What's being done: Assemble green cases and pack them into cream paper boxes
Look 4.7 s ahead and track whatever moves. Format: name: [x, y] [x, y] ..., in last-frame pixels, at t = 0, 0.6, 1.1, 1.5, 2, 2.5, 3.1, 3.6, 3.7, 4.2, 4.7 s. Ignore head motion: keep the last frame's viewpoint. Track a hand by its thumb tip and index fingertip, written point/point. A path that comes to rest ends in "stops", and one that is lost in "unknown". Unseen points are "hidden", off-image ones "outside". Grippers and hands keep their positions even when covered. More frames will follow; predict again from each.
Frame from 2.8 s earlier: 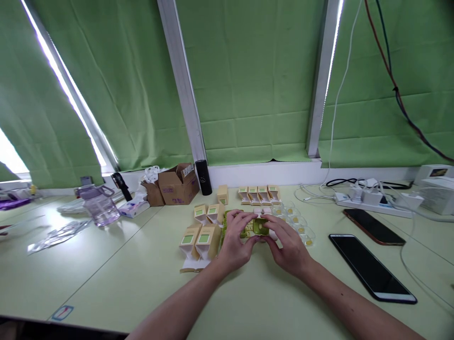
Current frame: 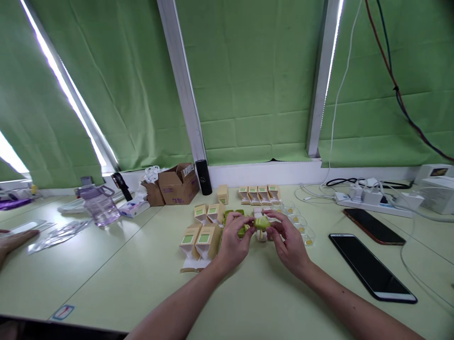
green square case lid: [262, 224] [261, 223] [261, 224] [258, 225] [248, 221] [246, 219] [248, 220] [250, 221] [250, 221] [251, 221] [254, 225]
small white insert: [262, 236] [262, 236] [262, 236] [262, 236] [262, 236] [261, 229] [269, 219] [270, 221] [270, 222] [268, 218] [265, 223]
left hand: [253, 227]/[256, 221] [254, 224]/[255, 224] [258, 234]/[256, 213] [256, 235]/[257, 218] [256, 232]/[244, 215] [256, 230]/[242, 214] [256, 231]/[243, 215] [258, 232]/[245, 215] [258, 232]/[246, 215] [256, 231]/[248, 214] [256, 235]/[255, 217]
right hand: [270, 227]/[266, 216] [267, 232]/[264, 216] [267, 231]/[264, 216] [267, 233]/[265, 217] [267, 238]/[261, 229] [264, 232]/[262, 227] [275, 218]/[270, 224] [269, 224]/[269, 217] [269, 225]/[269, 218] [269, 221]/[265, 213] [265, 224]/[264, 220]

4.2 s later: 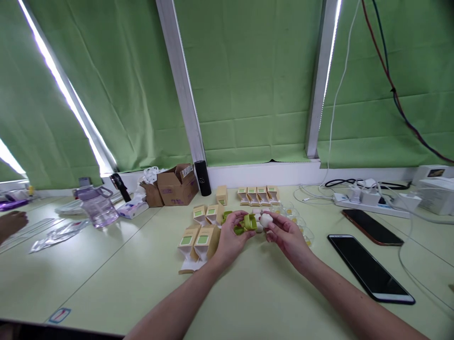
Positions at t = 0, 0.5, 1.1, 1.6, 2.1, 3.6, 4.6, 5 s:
green square case lid: [250, 223] [253, 226] [255, 229] [256, 231] [257, 232] [254, 229] stops
small white insert: [266, 220] [263, 224] [263, 228] [263, 229] [262, 229] [260, 232] [257, 231] [255, 230]
left hand: [254, 233]/[246, 215] [255, 237]/[254, 219] [259, 240]/[257, 221] [260, 242]/[257, 223] [262, 243]/[257, 224] [259, 232]/[262, 215] [259, 231]/[258, 214] [262, 233]/[261, 217]
right hand: [267, 223]/[264, 214] [263, 226]/[262, 222] [264, 227]/[260, 227] [262, 228]/[260, 230] [261, 228]/[259, 233] [263, 236]/[257, 223] [264, 236]/[256, 220] [262, 236]/[254, 224]

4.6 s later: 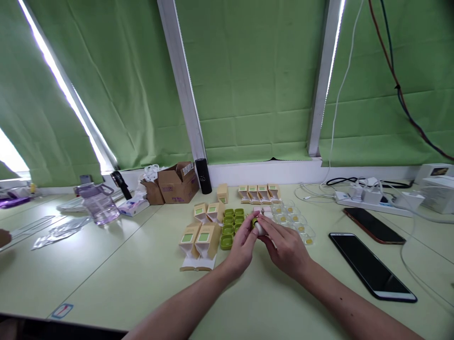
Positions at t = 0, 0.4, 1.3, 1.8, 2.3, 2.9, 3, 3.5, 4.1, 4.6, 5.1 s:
green square case lid: [254, 224] [253, 225] [254, 224] [254, 224] [254, 224] [260, 222] [260, 223] [260, 227] [254, 218] [245, 212] [245, 211]
small white insert: [259, 229] [257, 227] [258, 227] [258, 227] [259, 225] [264, 218] [263, 218] [261, 221] [259, 224] [251, 215] [251, 214]
left hand: [260, 228]/[259, 212] [264, 230]/[263, 214] [264, 229]/[262, 215] [263, 229]/[262, 214] [263, 230]/[260, 211] [252, 227]/[251, 211] [252, 229]/[255, 213] [254, 232]/[262, 215] [256, 220]/[256, 217] [247, 212]/[249, 223] [246, 212]/[247, 222]
right hand: [265, 234]/[257, 217] [264, 234]/[256, 221] [265, 232]/[257, 222] [264, 232]/[256, 220] [266, 233]/[260, 217] [266, 222]/[264, 214] [267, 221]/[264, 215] [268, 220]/[264, 229] [272, 217]/[268, 228] [298, 214]/[292, 216] [323, 240]/[313, 238]

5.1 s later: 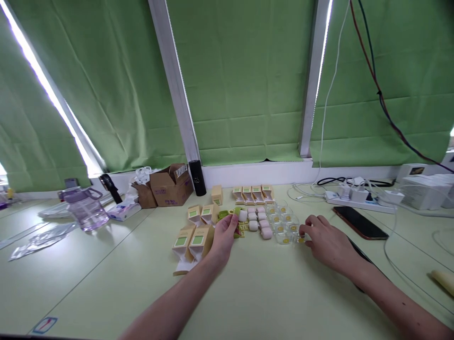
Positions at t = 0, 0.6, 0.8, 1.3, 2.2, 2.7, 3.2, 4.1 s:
green square case lid: [238, 212] [236, 212] [236, 212] [236, 212] [239, 215] [245, 219] [247, 220] [249, 225]
small white insert: [243, 215] [242, 215] [242, 214] [242, 215] [245, 219] [250, 223] [252, 225] hidden
clear case cup with yellow sticker: [300, 237] [288, 242] [272, 227] [251, 230] [255, 228] [256, 229] [255, 230] [250, 233]
left hand: [239, 214]/[240, 224] [237, 214]/[239, 224] [236, 213]/[239, 222] [238, 214]/[240, 222] [241, 216]/[243, 223] [247, 221]/[247, 222] [249, 222]/[248, 223] [250, 225]/[250, 220]
right hand: [312, 239]/[304, 237] [292, 244]/[290, 233] [275, 221]/[270, 210] [255, 231]/[255, 221] [255, 241]/[259, 220] [254, 236]/[259, 221] [257, 232]/[259, 221] [253, 235]/[255, 221]

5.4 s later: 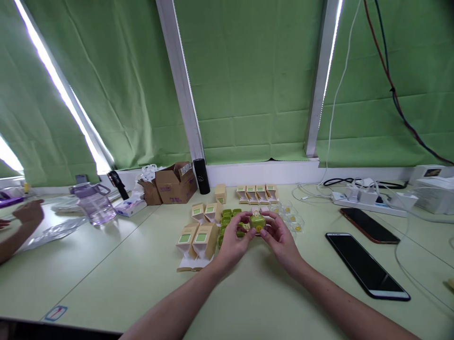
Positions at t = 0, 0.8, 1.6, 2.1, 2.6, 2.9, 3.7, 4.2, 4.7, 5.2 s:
green square case lid: [258, 222] [263, 220] [257, 223] [257, 224] [256, 230] [259, 240] stops
clear case cup with yellow sticker: [258, 229] [264, 226] [262, 226] [262, 227] [257, 237] [260, 248] [260, 253] stops
cream paper box with green label: [241, 193] [241, 193] [241, 193] [241, 193] [241, 193] [241, 193] [241, 193] [241, 193] [241, 190] [234, 182]
left hand: [256, 229]/[253, 217] [253, 225]/[252, 216] [259, 231]/[254, 214] [259, 235]/[255, 216] [260, 241]/[259, 225] [265, 255]/[262, 241] [245, 213]/[248, 207] [246, 208]/[246, 206] [242, 198]/[245, 197] [235, 203]/[240, 192]
right hand: [261, 229]/[262, 216] [272, 221]/[265, 213] [262, 231]/[267, 212] [260, 234]/[267, 213] [276, 225]/[277, 210] [273, 226]/[272, 214] [269, 225]/[268, 221] [267, 226]/[266, 225] [267, 225]/[266, 223] [268, 220]/[267, 216]

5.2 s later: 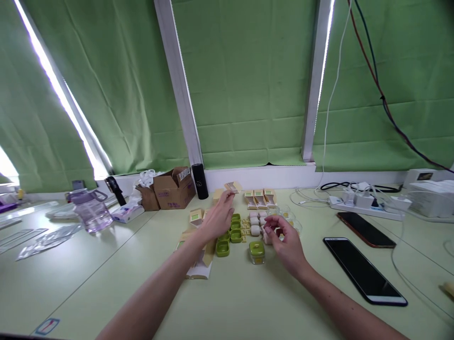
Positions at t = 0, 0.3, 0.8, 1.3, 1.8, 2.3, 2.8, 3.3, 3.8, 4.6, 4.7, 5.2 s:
cream paper box with green label: [231, 189] [246, 196] [265, 204] [263, 212] [252, 225] [251, 226] [243, 226] [244, 213] [249, 217] stops
left hand: [233, 209]/[238, 197] [243, 243]/[253, 224] [250, 259]/[263, 247] [256, 227]/[255, 208] [243, 229]/[247, 223] [242, 231]/[247, 227] [247, 233]/[241, 213] [239, 219]/[228, 203] [245, 220]/[237, 212] [252, 233]/[250, 216] [252, 232]/[249, 216] [249, 228]/[247, 216]
right hand: [265, 226]/[265, 222] [265, 219]/[266, 211] [271, 214]/[266, 212] [267, 225]/[265, 208] [270, 228]/[268, 209] [270, 231]/[269, 214] [270, 231]/[269, 214] [267, 235]/[266, 215] [264, 234]/[258, 220] [267, 229]/[262, 215] [267, 229]/[261, 214] [264, 233]/[259, 217]

